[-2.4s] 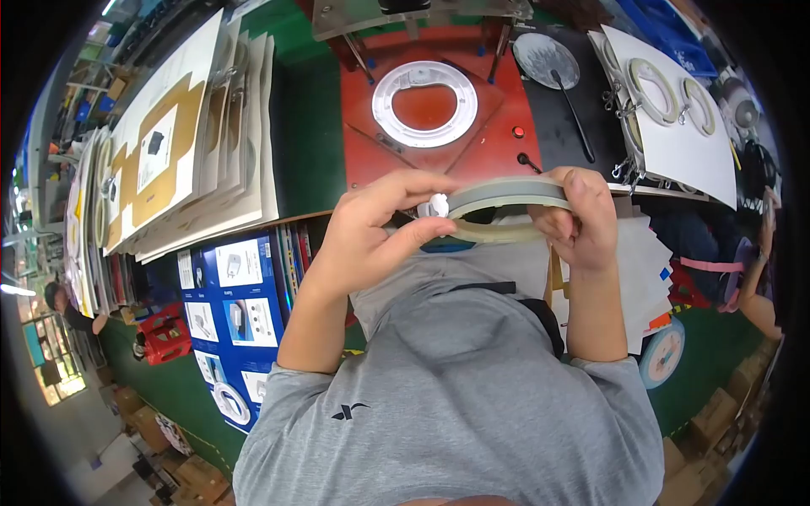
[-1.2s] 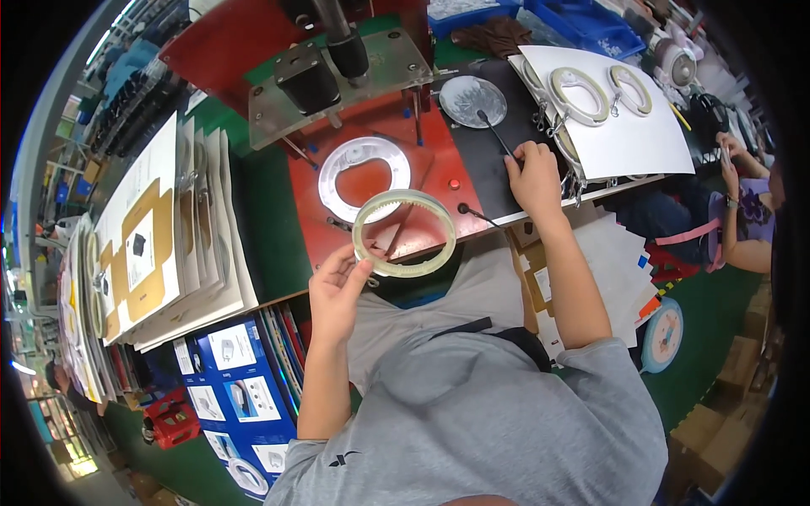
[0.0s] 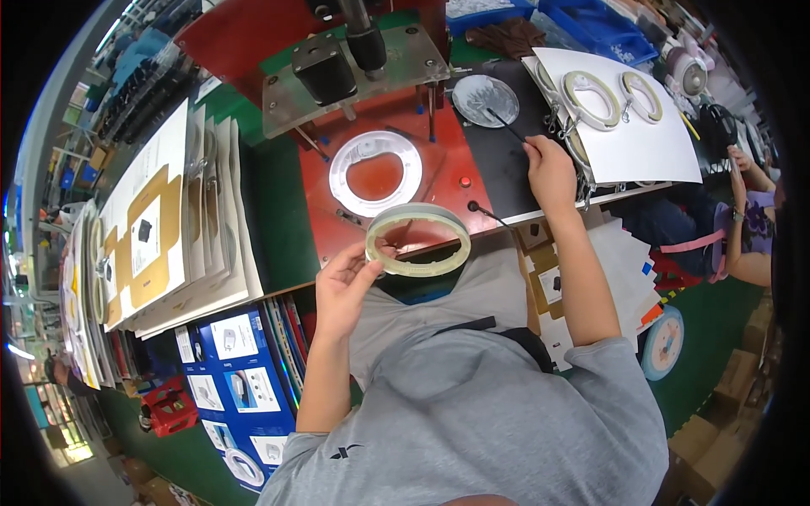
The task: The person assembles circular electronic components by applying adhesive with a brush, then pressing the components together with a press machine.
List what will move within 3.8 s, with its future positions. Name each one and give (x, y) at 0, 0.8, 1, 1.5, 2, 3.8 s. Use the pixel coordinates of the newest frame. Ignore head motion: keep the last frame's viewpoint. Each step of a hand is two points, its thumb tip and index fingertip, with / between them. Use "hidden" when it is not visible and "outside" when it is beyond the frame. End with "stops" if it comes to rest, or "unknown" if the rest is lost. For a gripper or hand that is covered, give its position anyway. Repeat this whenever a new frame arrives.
pale toothed ring with grey band and clasp: (418, 239) (412, 306) (407, 312) (434, 334) (417, 310) (363, 158)
black brush: (511, 130) (437, 244) (394, 254) (482, 317) (544, 138) hidden
left hand: (378, 262)/(378, 240) (337, 292)/(337, 265) (325, 294)/(321, 271) (374, 331)/(381, 304) (349, 314)/(354, 290) (345, 197)/(339, 189)
right hand: (530, 144)/(531, 142) (521, 247)/(504, 224) (490, 244)/(462, 229) (564, 311)/(544, 285) (573, 159)/(564, 148) (398, 110)/(385, 89)

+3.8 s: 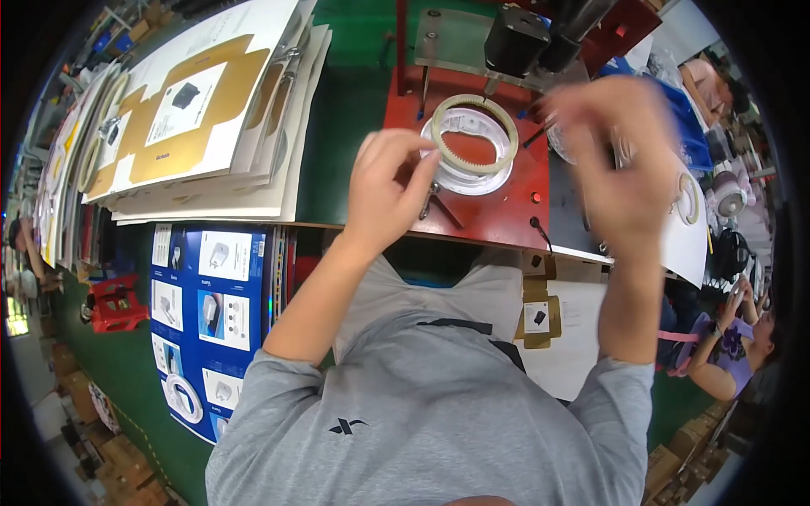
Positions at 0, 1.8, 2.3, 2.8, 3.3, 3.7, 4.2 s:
pale toothed ring with grey band and clasp: (475, 134) (434, 129) (476, 137) stops
left hand: (437, 160)/(435, 150) (475, 151)/(459, 130) (386, 161)/(379, 144) (382, 176)/(378, 159) (385, 173)/(379, 156) (447, 179)/(450, 164) (446, 184)/(450, 176)

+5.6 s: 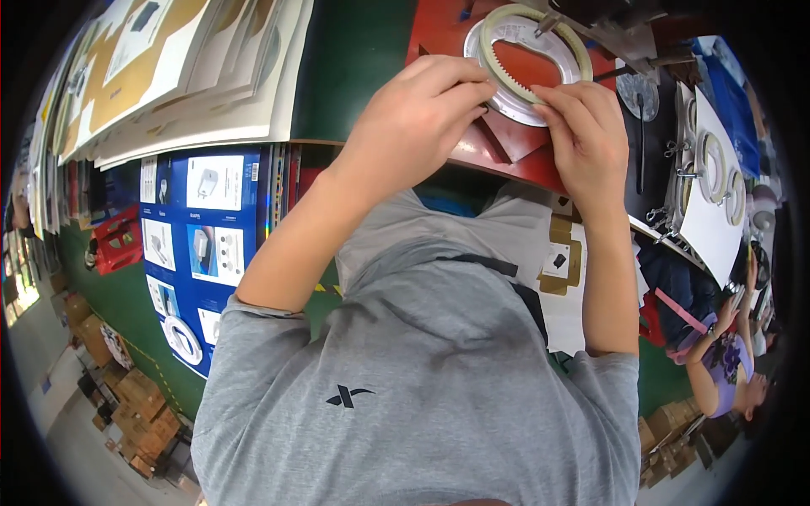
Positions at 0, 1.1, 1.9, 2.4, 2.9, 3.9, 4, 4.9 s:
pale toothed ring with grey band and clasp: (535, 57) (530, 71) (522, 70) (524, 71) (509, 67) (714, 243) (714, 251) (721, 249)
white plastic ring cover: (523, 70) (523, 70) (523, 70) (523, 70) (523, 70) (718, 247) (715, 253) (720, 249)
left hand: (475, 110)/(494, 90) (483, 57)/(490, 38) (496, 68)/(495, 31) (492, 50)/(475, 20) (476, 47)/(449, 25) (545, 230)/(548, 225) (527, 219)/(526, 218) (534, 12)/outside
right hand: (541, 108)/(541, 92) (519, 122)/(517, 102) (519, 61)/(560, 31) unknown

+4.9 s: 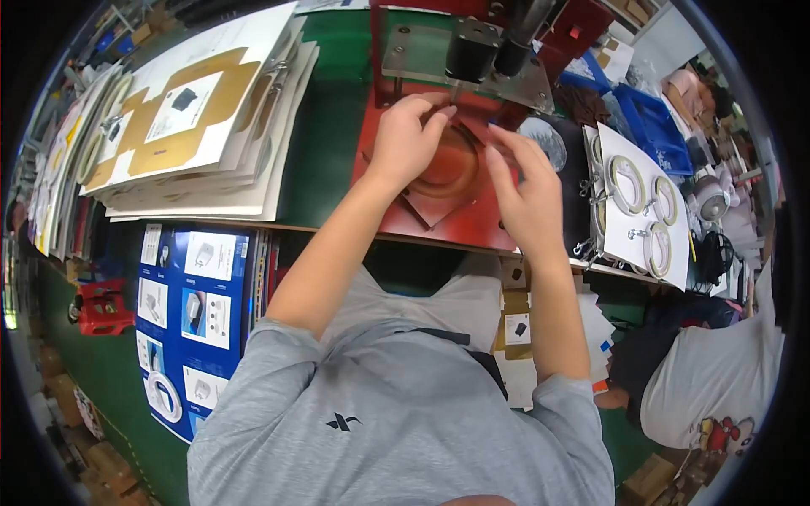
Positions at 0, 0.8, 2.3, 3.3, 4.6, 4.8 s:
left hand: (445, 112)/(441, 98) (451, 110)/(458, 104) (450, 112)/(457, 104) (454, 110)/(475, 103) (426, 112)/(434, 106) (427, 109)/(430, 102)
right hand: (491, 156)/(493, 133) (456, 101)/(457, 91) (455, 100)/(458, 95) (452, 97)/(464, 91) (449, 101)/(443, 86) (442, 99)/(436, 93)

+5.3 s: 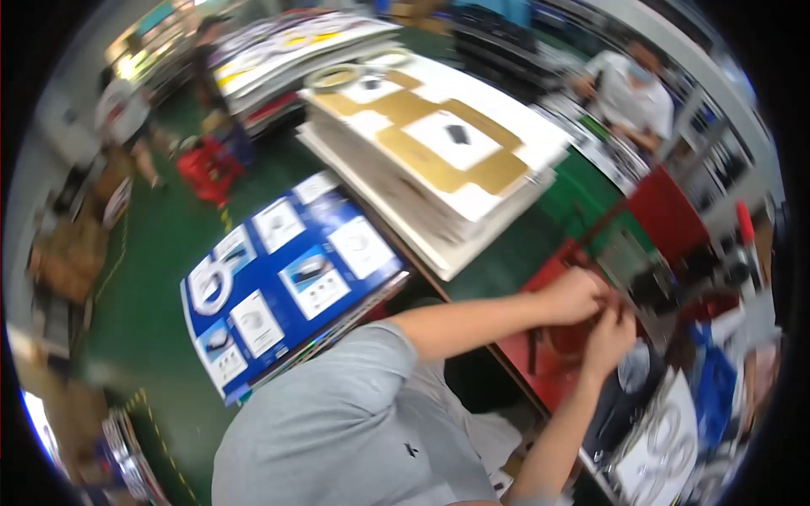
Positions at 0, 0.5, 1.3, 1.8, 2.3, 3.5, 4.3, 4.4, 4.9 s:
white plastic ring cover: (210, 287) (210, 287) (210, 287) (210, 287) (205, 298) (578, 325) stops
pale toothed ring with grey band and clasp: (334, 78) (334, 78) (334, 78) (334, 78) (334, 78) (334, 78) (324, 83) (336, 82) (316, 104)
left hand: (600, 305)/(607, 299) (597, 302)/(603, 297) (602, 300)/(603, 296) (559, 326)/(556, 323) (235, 279)/(227, 271) (549, 350)/(564, 346) (362, 84)/(355, 67) (354, 83)/(353, 71) (326, 91)/(307, 99)
right hand: (614, 293)/(610, 294) (614, 296)/(613, 286) (587, 348)/(588, 335) (557, 378)/(552, 366) (476, 383)/(467, 385) (518, 403)/(512, 398) (466, 400)/(471, 387) (469, 407)/(472, 397) (447, 399)/(449, 388)

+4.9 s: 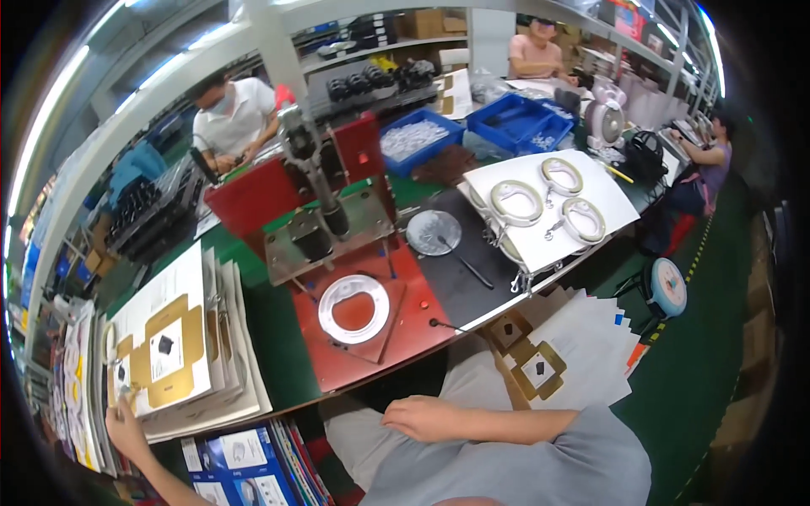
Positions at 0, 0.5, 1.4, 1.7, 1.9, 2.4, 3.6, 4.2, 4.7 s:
black brush: (468, 266) (468, 266) (468, 266) (468, 266) (468, 266) (468, 266) (458, 242) (464, 253) (474, 264)
pale toothed ring with grey band and clasp: (125, 407) (329, 441) (423, 350) (410, 340) (404, 337) (426, 356) (414, 357) (410, 362) (399, 377)
left hand: (117, 395)/(119, 411) (309, 414)/(309, 437) (381, 379)/(387, 356) (369, 361)/(381, 342) (357, 353)/(383, 341) (389, 373)/(393, 350) (382, 378)/(380, 359) (377, 378)/(377, 361) (359, 386)/(357, 371)
right hand: (396, 428)/(386, 423) (354, 470)/(342, 459) (435, 328)/(423, 324) (458, 320)/(427, 294) (455, 338)/(420, 330) (434, 316)/(436, 343) (471, 257)/(477, 253) (468, 255)/(468, 251) (481, 266)/(478, 260)

